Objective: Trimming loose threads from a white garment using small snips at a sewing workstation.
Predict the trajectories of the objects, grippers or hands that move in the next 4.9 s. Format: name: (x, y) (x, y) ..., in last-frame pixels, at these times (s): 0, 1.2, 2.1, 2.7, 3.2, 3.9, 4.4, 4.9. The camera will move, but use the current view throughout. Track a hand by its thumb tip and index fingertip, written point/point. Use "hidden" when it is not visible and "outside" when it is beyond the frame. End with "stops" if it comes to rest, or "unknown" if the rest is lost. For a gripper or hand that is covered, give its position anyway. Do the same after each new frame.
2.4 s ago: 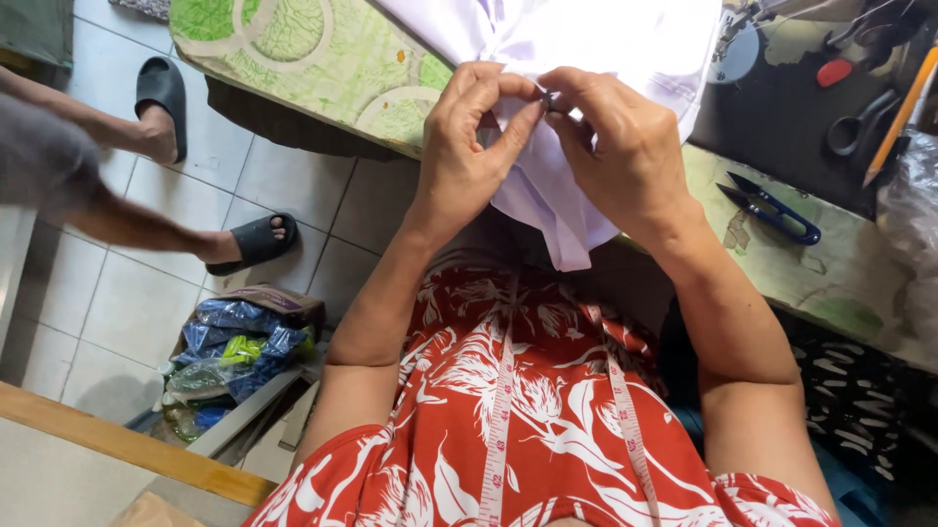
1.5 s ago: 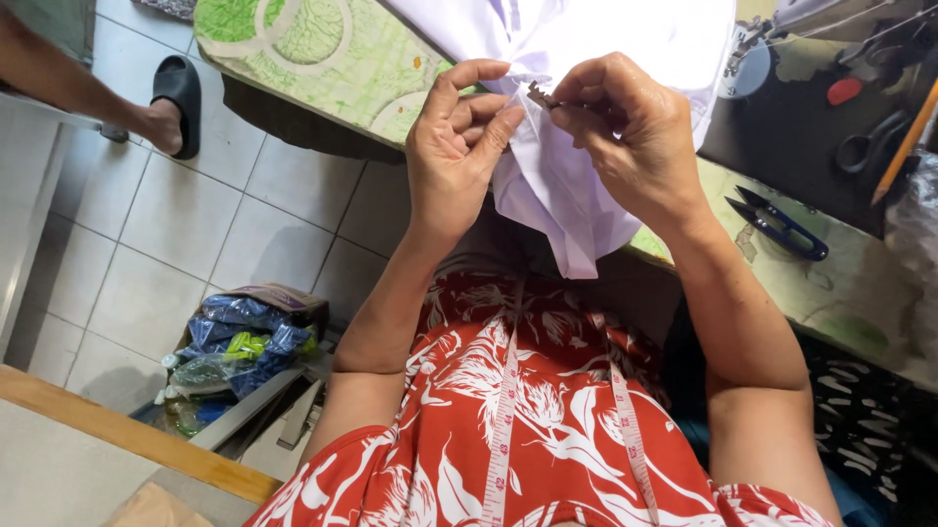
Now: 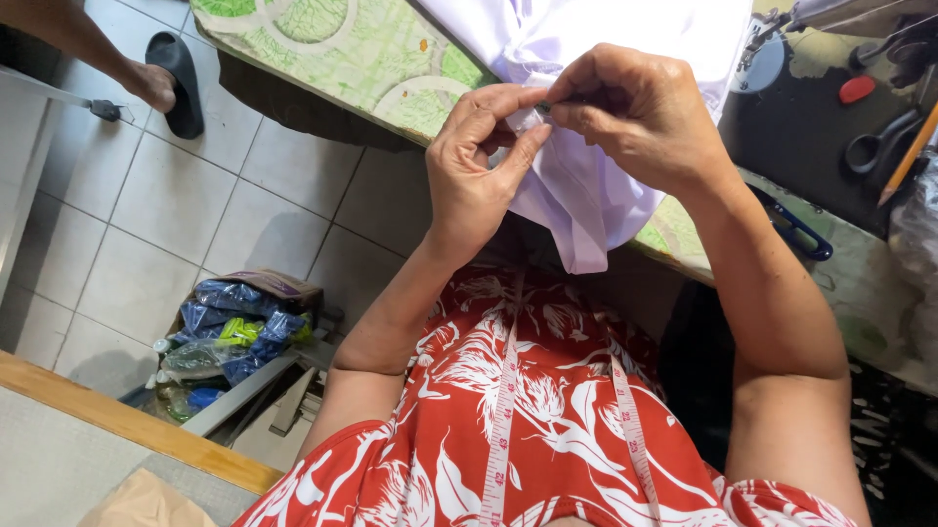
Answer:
pale lavender-white garment: (575, 146) (589, 152) (579, 153) (574, 165) (570, 160) (596, 46) outside outside
small dark razor blade: (544, 108) (558, 117) (558, 120) (558, 132) (552, 119) (561, 121) (568, 126) (554, 122)
left hand: (545, 127)/(543, 95) (559, 129)/(552, 81) (554, 126)/(532, 59) (556, 162)/(552, 126) (551, 148)/(540, 90) (560, 146)/(551, 73) (564, 144)/(555, 54) (566, 174)/(525, 85)
right hand: (550, 113)/(552, 103) (568, 125)/(570, 110) (565, 128)/(568, 118) (565, 137)/(567, 125) (561, 126)/(564, 112) (570, 127)/(570, 115) (581, 135)/(580, 118) (560, 118)/(555, 101)

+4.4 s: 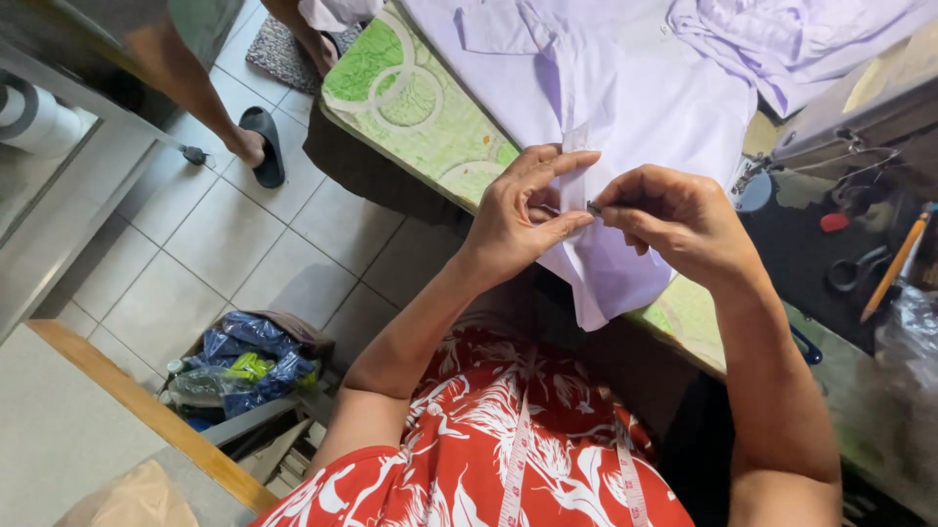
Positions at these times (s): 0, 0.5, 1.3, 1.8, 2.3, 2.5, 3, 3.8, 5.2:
pale lavender-white garment: (623, 110) (599, 80) (645, 113) (658, 141) (650, 148) (642, 149) (647, 158) (643, 167) (639, 158)
small dark razor blade: (594, 209) (582, 207) (614, 189) (626, 185) (613, 191) (611, 195) (617, 205) (615, 216) (624, 179)
left hand: (589, 221)/(590, 155) (589, 244)/(564, 173) (609, 222)/(616, 165) (613, 230)/(626, 157) (609, 218)/(616, 171) (611, 220)/(614, 171) (614, 232)/(618, 172) (612, 234)/(620, 159) (611, 218)/(629, 148)
right hand: (603, 218)/(603, 204) (587, 204)/(585, 191) (622, 199)/(624, 184) (633, 198)/(637, 187) (618, 197)/(621, 187) (618, 199)/(621, 191) (621, 211)/(628, 205) (619, 220)/(623, 213) (633, 186)/(641, 178)

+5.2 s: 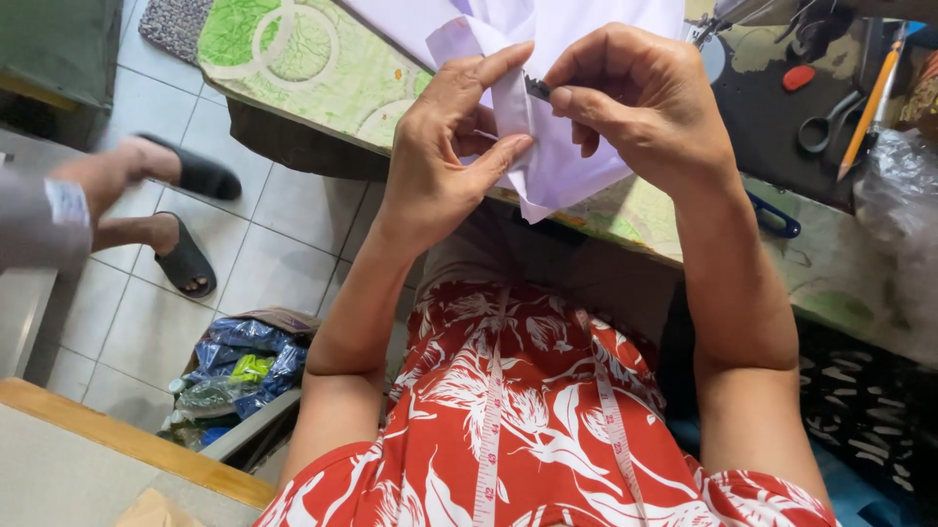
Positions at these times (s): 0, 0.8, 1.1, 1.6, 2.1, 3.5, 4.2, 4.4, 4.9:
pale lavender-white garment: (542, 59) (547, 73) (548, 74) (560, 73) (540, 76) (543, 112) (536, 110) stops
small dark razor blade: (536, 89) (542, 113) (538, 119) (543, 135) hidden (566, 152) (530, 138) (525, 144) (520, 140)
left hand: (532, 140)/(525, 49) (535, 146)/(529, 47) (537, 159)/(526, 40) (541, 145)/(525, 26) unknown
right hand: (547, 95)/(555, 83) (550, 119)/(553, 106) (545, 125)/(549, 114) (554, 138)/(557, 124) (615, 55)/(641, 15) (579, 165)/(593, 133) (537, 144)/(545, 137) (529, 151)/(534, 137) (526, 140)/(527, 133)

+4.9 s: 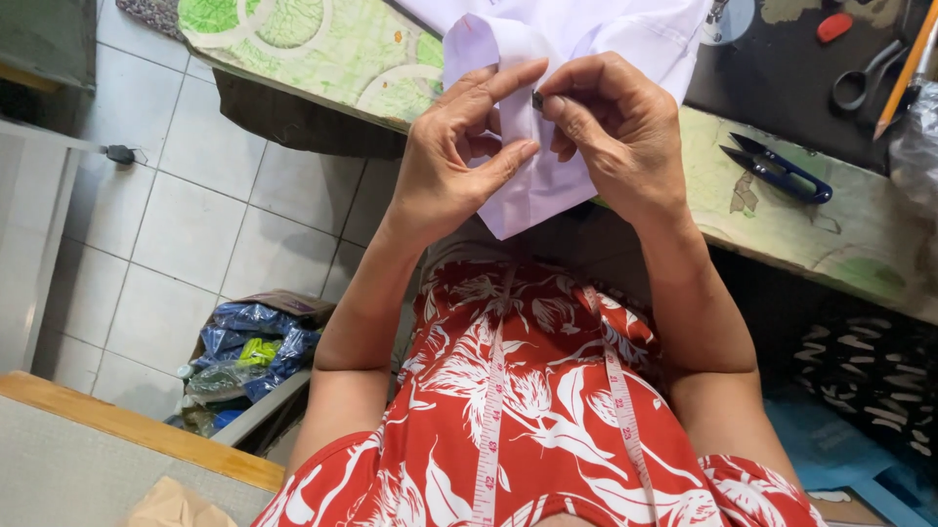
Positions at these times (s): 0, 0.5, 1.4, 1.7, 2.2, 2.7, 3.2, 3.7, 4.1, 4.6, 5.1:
pale lavender-white garment: (554, 59) (560, 63) (565, 82) (563, 87) (552, 86) (557, 96) (557, 102) (561, 112) (552, 111) stops
small dark razor blade: (538, 101) (542, 118) (541, 145) (542, 155) (542, 146) (547, 150) (551, 166) (552, 173) (546, 164) (547, 162) (548, 179)
left hand: (535, 144)/(538, 66) (538, 150)/(542, 75) (549, 166)/(544, 70) (547, 169)/(540, 68) (542, 180)/(539, 131) (547, 185)/(543, 121) (556, 194)/(549, 124) (556, 197)/(545, 114) (548, 185)/(549, 148) (548, 198)/(548, 134) (548, 194)/(549, 131)
right hand: (544, 101)/(547, 93) (550, 114)/(551, 111) (550, 144)/(549, 136) (550, 155)/(552, 147) (549, 148)/(548, 131) (553, 150)/(557, 144) (558, 164)/(560, 159) (560, 171)/(565, 165) (554, 167)/(558, 160) (554, 162)/(557, 158) (554, 178)/(558, 173)

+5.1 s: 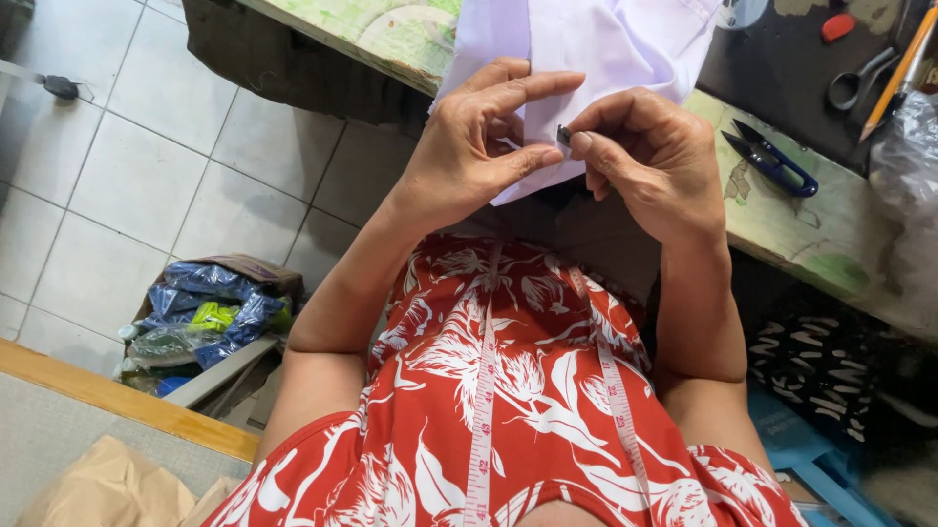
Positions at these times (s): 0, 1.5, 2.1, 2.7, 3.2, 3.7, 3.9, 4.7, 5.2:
pale lavender-white garment: (575, 59) (592, 54) (592, 57) (589, 63) (589, 56) (585, 57) (588, 59) (586, 65) (593, 15)
small dark razor blade: (564, 136) (565, 123) (561, 132) (554, 135) (548, 128) (551, 137) (551, 138) (557, 132) (666, 103)
left hand: (564, 154)/(574, 80) (558, 155)/(575, 76) (561, 156)/(574, 65) (556, 137)/(562, 37) (543, 161)/(561, 103) (547, 164)/(568, 90) (548, 162)/(572, 86) (551, 145)/(568, 51) (506, 22)/outside
right hand: (572, 135)/(576, 130) (571, 120)/(572, 122) (569, 127)/(572, 127) (560, 137)/(565, 133) (557, 128)/(560, 124) (561, 134)/(564, 134) (559, 138)/(564, 138) (573, 141)/(577, 131) (680, 102)/(687, 104)

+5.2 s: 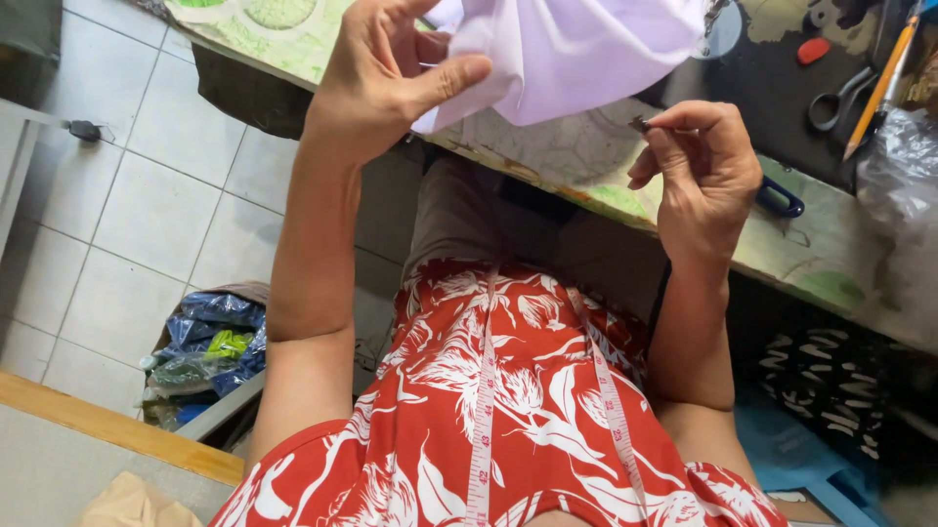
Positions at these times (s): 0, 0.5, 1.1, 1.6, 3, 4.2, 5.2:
pale lavender-white garment: (564, 51) (545, 33) (543, 39) (514, 50) (515, 22) (517, 39) (515, 44)
small dark razor blade: (639, 124) (690, 2) outside (521, 39) (493, 57) (494, 97) (500, 101)
left hand: (488, 60)/(474, 3) (447, 87)/outside (494, 88)/(485, 5) (493, 82)/(485, 0) (492, 98)/(486, 20) (492, 115)/(485, 20) (499, 140)/(497, 75)
right hand: (652, 123)/(658, 125) (707, 7)/(717, 4) outside (538, 36)/(548, 46) (505, 53)/(500, 53) (502, 86)/(501, 87) (507, 94)/(516, 95)

